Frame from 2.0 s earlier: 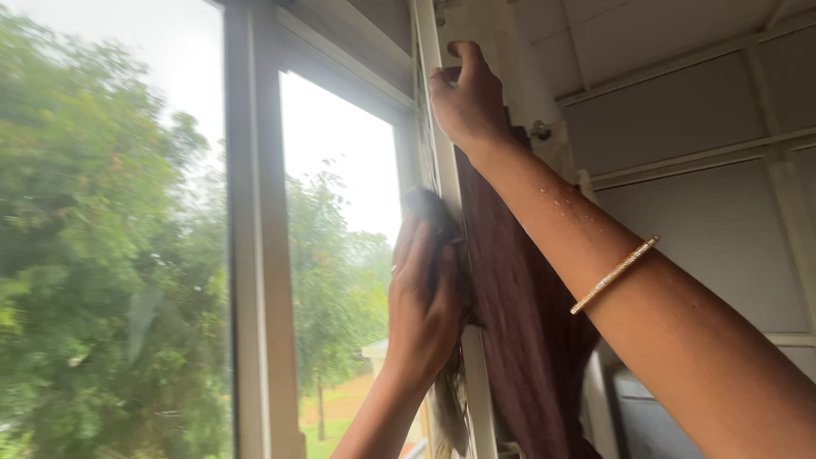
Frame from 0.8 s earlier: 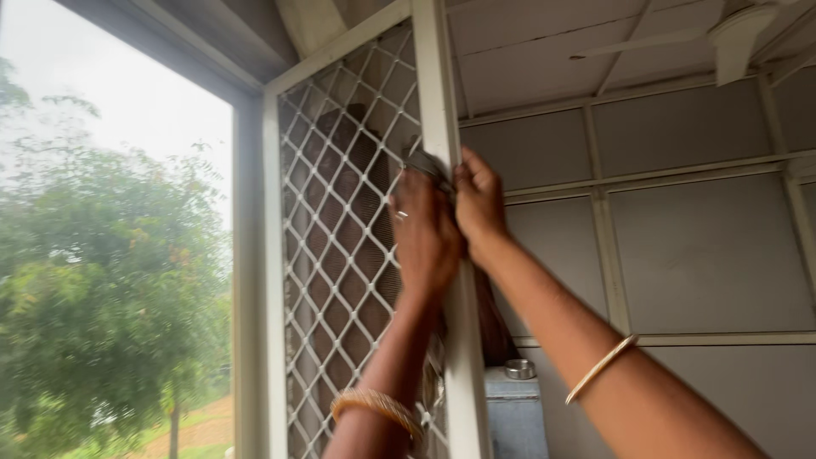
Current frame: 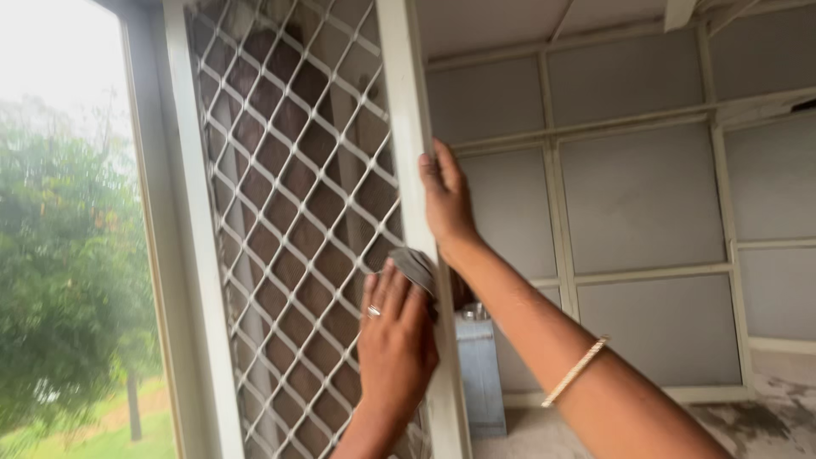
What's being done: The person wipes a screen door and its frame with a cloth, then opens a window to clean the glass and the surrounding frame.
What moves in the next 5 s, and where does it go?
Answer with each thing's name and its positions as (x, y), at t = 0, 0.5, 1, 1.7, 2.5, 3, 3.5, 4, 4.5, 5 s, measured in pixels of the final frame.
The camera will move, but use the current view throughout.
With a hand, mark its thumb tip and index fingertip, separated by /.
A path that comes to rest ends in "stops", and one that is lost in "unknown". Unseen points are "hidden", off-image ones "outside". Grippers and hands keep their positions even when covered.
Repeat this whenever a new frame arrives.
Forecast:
grey cleaning cloth: (414, 272) (443, 273) (442, 317) (440, 397) (447, 439) (444, 446) (434, 419) outside outside outside
white-framed lattice screen door: (312, 236) (331, 261) (339, 286) (329, 283) (334, 315) (337, 323) (333, 332) (335, 341) (333, 344) (331, 351)
left hand: (421, 309)/(419, 278) (455, 310)/(450, 276) (460, 350)/(447, 313) (463, 443)/(456, 400) outside/(456, 440) outside/(456, 452) (463, 458)/(449, 432) outside outside outside
right hand: (424, 159)/(423, 142) (463, 285)/(444, 262) (463, 294)/(439, 286) (463, 316)/(428, 320) (460, 326)/(443, 307) (472, 390)/(450, 391) (468, 434)/(444, 427) (471, 445)/(449, 437) (486, 451)/outside outside

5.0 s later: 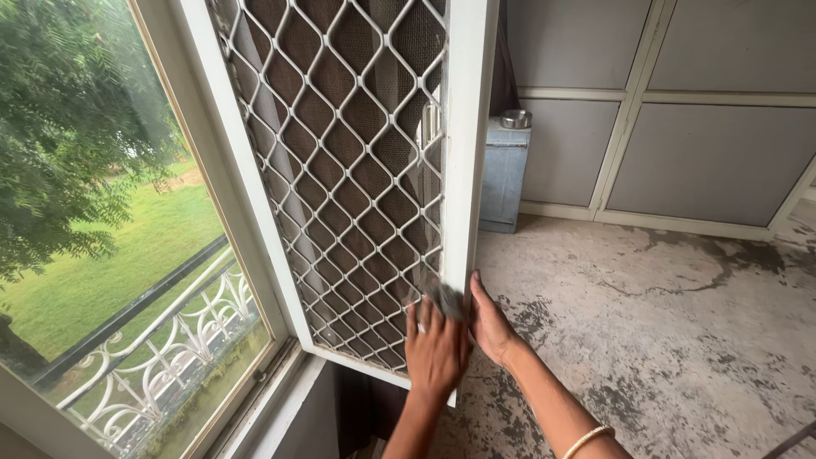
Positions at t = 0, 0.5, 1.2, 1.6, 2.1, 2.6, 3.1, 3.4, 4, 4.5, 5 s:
grey cleaning cloth: (444, 300) (447, 298) (429, 286) (368, 278) (402, 356) (425, 391) (344, 363) (342, 369) (315, 362) (319, 371) (338, 382)
white-framed lattice screen door: (353, 128) (359, 141) (357, 177) (360, 188) (363, 184) (372, 192) (375, 207) (373, 208) (370, 201) (359, 207) (350, 203)
left hand: (466, 324)/(456, 292) (469, 318)/(452, 294) (461, 303)/(430, 276) (392, 273)/(364, 269) (414, 369)/(408, 356) (432, 409)/(419, 392) (356, 368)/(340, 354) (350, 379)/(341, 360) (336, 380)/(316, 349) (335, 386)/(308, 360) (359, 407)/(336, 377)
right hand: (479, 275)/(460, 280) (479, 280)/(457, 281) (481, 283)/(455, 283) (479, 296)/(469, 299) (481, 289)/(459, 287) (484, 305)/(476, 300) (433, 407)/(421, 390) (433, 425)/(408, 400) outside/(427, 418) (442, 453)/(419, 410) (429, 448)/(414, 406)

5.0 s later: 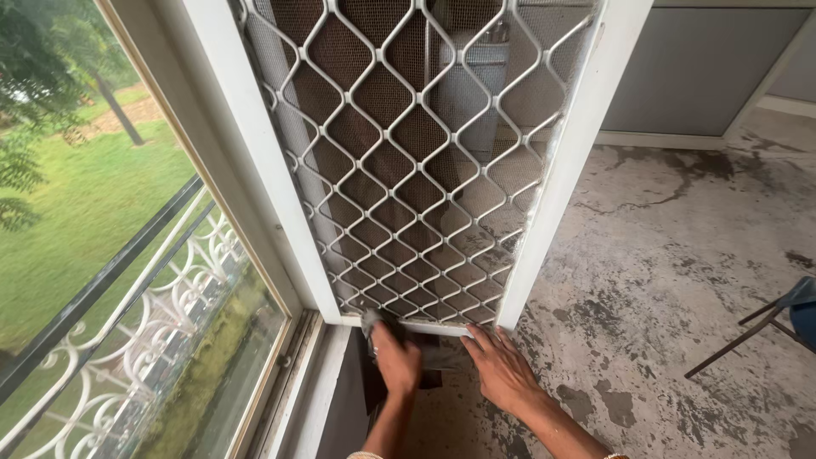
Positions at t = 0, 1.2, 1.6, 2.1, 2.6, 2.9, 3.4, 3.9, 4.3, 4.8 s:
grey cleaning cloth: (381, 325) (447, 336) (489, 324) (480, 334) (489, 318) (466, 320) (407, 335) (341, 336) (306, 338) (293, 430)
white-framed lattice screen door: (414, 128) (412, 126) (412, 132) (405, 137) (411, 138) (409, 162) stops
left hand: (408, 344)/(378, 320) (477, 338)/(456, 324) (504, 344)/(495, 328) (510, 334)/(500, 319) (480, 321)/(473, 314) (429, 297)/(435, 294) (344, 313)/(349, 308) (262, 367)/(262, 356) (229, 383)/(230, 371) (221, 368)/(224, 354)
right hand: (493, 370)/(469, 335) (503, 331)/(489, 321) (511, 319)/(498, 312) (512, 318)/(501, 317) (508, 317)/(500, 303) (466, 311)/(459, 273) (394, 295)/(387, 290) (346, 320)/(333, 312) (304, 371)/(296, 344) outside

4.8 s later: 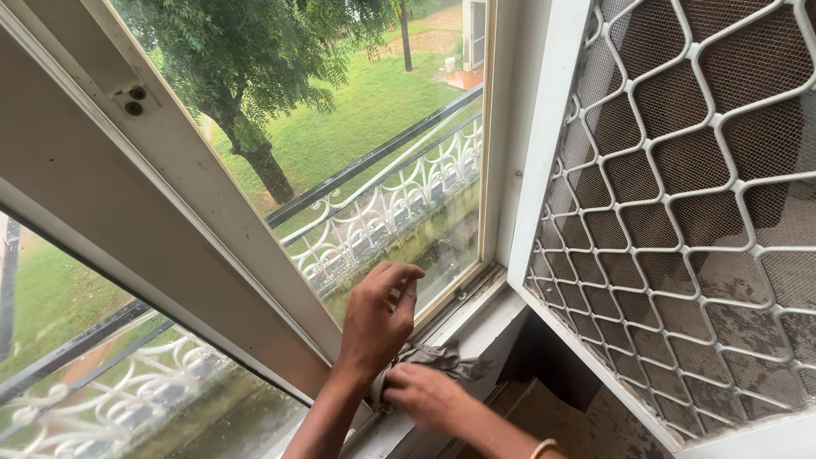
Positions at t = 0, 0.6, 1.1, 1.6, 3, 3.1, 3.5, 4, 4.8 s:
grey cleaning cloth: (431, 366) (423, 372) (423, 364) (452, 338) (465, 333) (459, 326) (497, 272) (500, 279) (488, 305)
left hand: (415, 283)/(421, 274) (403, 285)/(411, 274) (385, 280)/(396, 261) (387, 284)/(398, 267) (415, 313)/(416, 306) (416, 315)/(417, 309) (423, 313)/(428, 308) (431, 304)/(433, 302) (423, 305)/(424, 305)
right hand: (401, 401)/(384, 396) (390, 412)/(371, 406) (400, 389)/(384, 382) (422, 363)/(413, 358) (437, 347)/(425, 349) (437, 343)/(429, 348) (496, 292)/(489, 281) (497, 301)/(492, 285) (484, 285)/(486, 274)

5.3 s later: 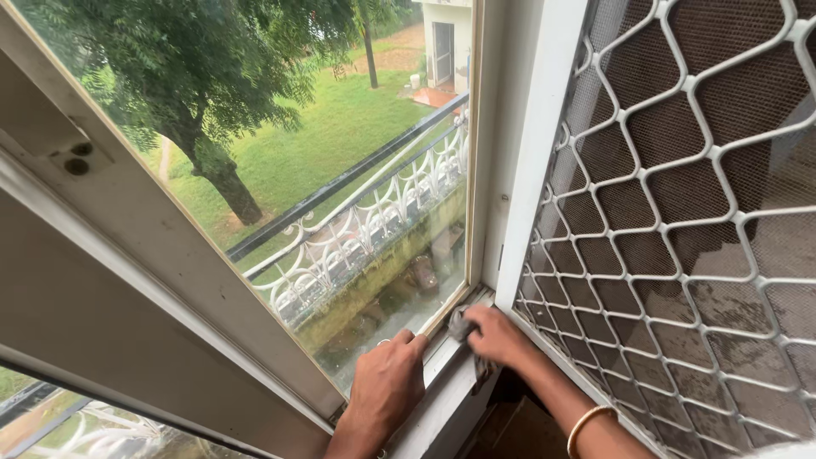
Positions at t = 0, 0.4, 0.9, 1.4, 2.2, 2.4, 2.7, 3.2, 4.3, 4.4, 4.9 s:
grey cleaning cloth: (467, 329) (480, 331) (475, 323) (437, 384) (455, 408) (438, 370) (441, 412) (417, 458) (478, 362) (472, 363) (539, 321)
left hand: (414, 361)/(417, 354) (411, 361)/(416, 354) (410, 358)/(414, 355) (413, 363)/(420, 351) (413, 359)/(424, 346) (417, 358)/(425, 344) (408, 361)/(417, 350) (396, 380)/(413, 357) (443, 317)/(445, 306) (432, 313)/(433, 299) (536, 348)/(542, 322)
right hand: (478, 331)/(471, 326) (482, 315)/(478, 304) (489, 319)/(480, 320) (450, 380)/(437, 379) (409, 436)/(389, 429) (429, 388)/(423, 382) (396, 445)/(387, 426) (395, 421)/(387, 424) (557, 332)/(533, 312) (542, 337)/(533, 339) (567, 252)/(494, 267)

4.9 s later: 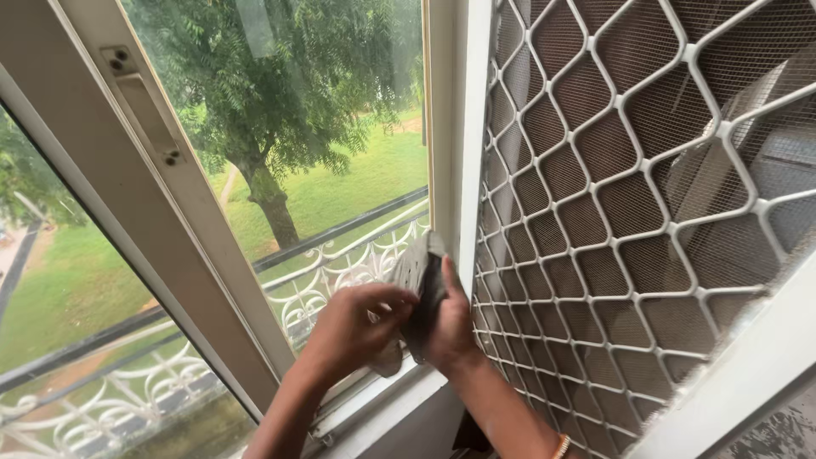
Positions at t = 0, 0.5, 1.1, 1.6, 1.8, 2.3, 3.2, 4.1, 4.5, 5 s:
grey cleaning cloth: (418, 300) (315, 237) (230, 94) (241, 213) (231, 174) (314, 356) (265, 250) (313, 373) (295, 392) (298, 395)
left hand: (404, 311)/(415, 297) (221, 238)/(235, 208) (150, 232)/(114, 217) (152, 235)/(117, 220) (146, 237)/(106, 220) (147, 235)/(106, 212) (147, 234)/(100, 210) (161, 240)/(117, 218) (152, 234)/(122, 214) (278, 267)/(289, 255)
right hand: (451, 258)/(403, 262) (285, 261)/(291, 223) (197, 137)/(192, 85) (216, 246)/(209, 223) (194, 212)/(191, 180) (312, 387)/(299, 382) (232, 278)/(234, 254) (326, 380)/(321, 360) (301, 409)/(291, 385) (301, 407)/(296, 371)

